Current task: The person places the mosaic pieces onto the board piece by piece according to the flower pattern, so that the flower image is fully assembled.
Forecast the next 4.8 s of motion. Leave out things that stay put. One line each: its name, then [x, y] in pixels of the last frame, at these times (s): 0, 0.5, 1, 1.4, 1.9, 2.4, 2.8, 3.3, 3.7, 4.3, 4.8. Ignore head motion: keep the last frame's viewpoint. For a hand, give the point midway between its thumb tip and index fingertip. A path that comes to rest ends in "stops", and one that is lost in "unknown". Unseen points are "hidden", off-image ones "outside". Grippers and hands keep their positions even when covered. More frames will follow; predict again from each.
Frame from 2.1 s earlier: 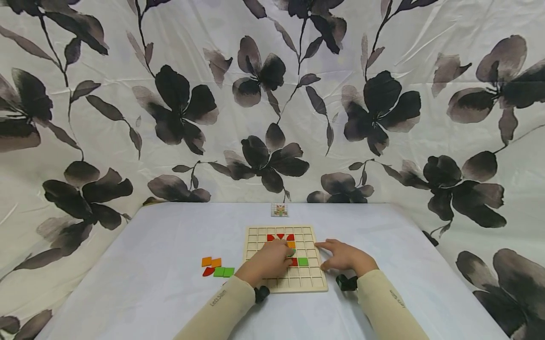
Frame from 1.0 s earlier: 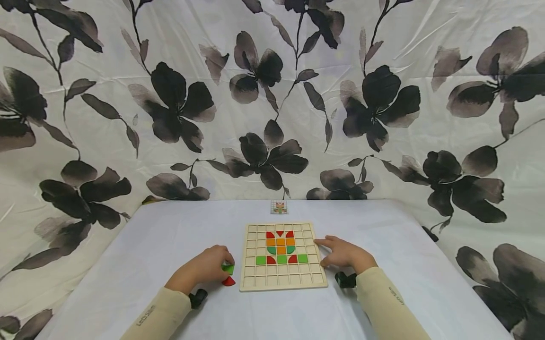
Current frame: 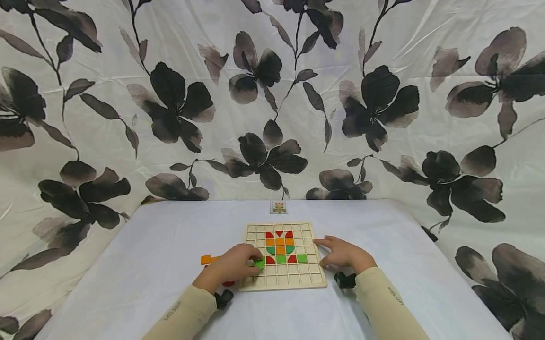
green square tile: [259, 265] [277, 267] [282, 268] stops
left hand: [254, 264] [271, 267] [277, 268] [276, 270] [256, 263] [216, 259] [201, 267] [201, 269] [202, 269] [206, 262] [210, 259]

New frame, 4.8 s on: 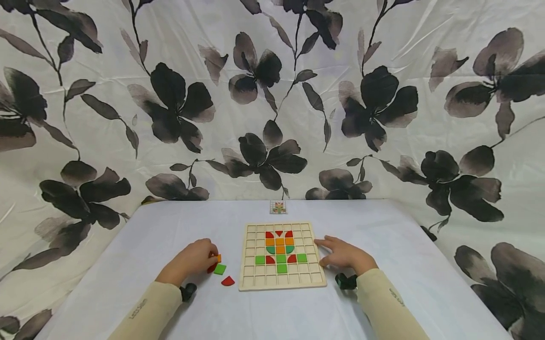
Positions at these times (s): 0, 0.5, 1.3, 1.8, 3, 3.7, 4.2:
orange square tile: [217, 259] [217, 257] [262, 263] [271, 267] stops
left hand: [210, 258] [212, 258] [257, 263] [268, 267] [251, 262] [198, 255] [206, 254]

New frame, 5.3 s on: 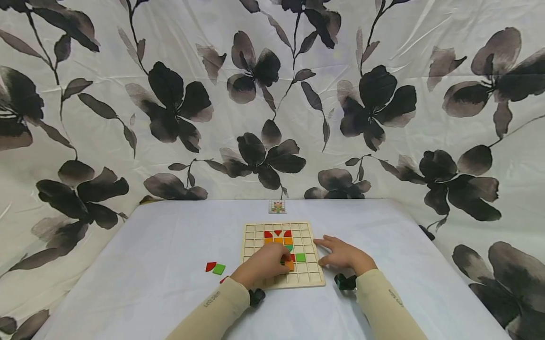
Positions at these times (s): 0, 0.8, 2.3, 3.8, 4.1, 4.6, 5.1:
red quarter-circle tile: [210, 266] [210, 266] [210, 267] [258, 269] stops
left hand: [282, 265] [281, 269] [202, 267] [252, 268] [253, 268] [246, 266] [225, 275]

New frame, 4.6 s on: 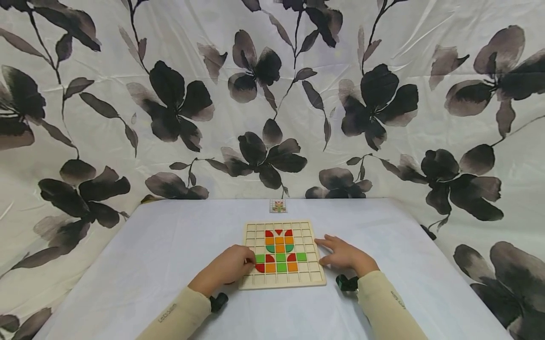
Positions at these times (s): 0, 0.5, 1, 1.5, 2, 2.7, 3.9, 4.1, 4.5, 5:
red quarter-circle tile: [227, 280] [227, 280] [230, 278] [229, 274] [241, 262] [299, 254] [302, 265] stops
green square tile: [220, 268] [220, 268] [220, 268] [220, 268] [220, 268] [220, 268] [220, 268] [220, 268] [221, 266] [231, 267]
left hand: [247, 265] [226, 274] [224, 279] [225, 276] [241, 267] [295, 259] [293, 264] [273, 257] [218, 261] [227, 267]

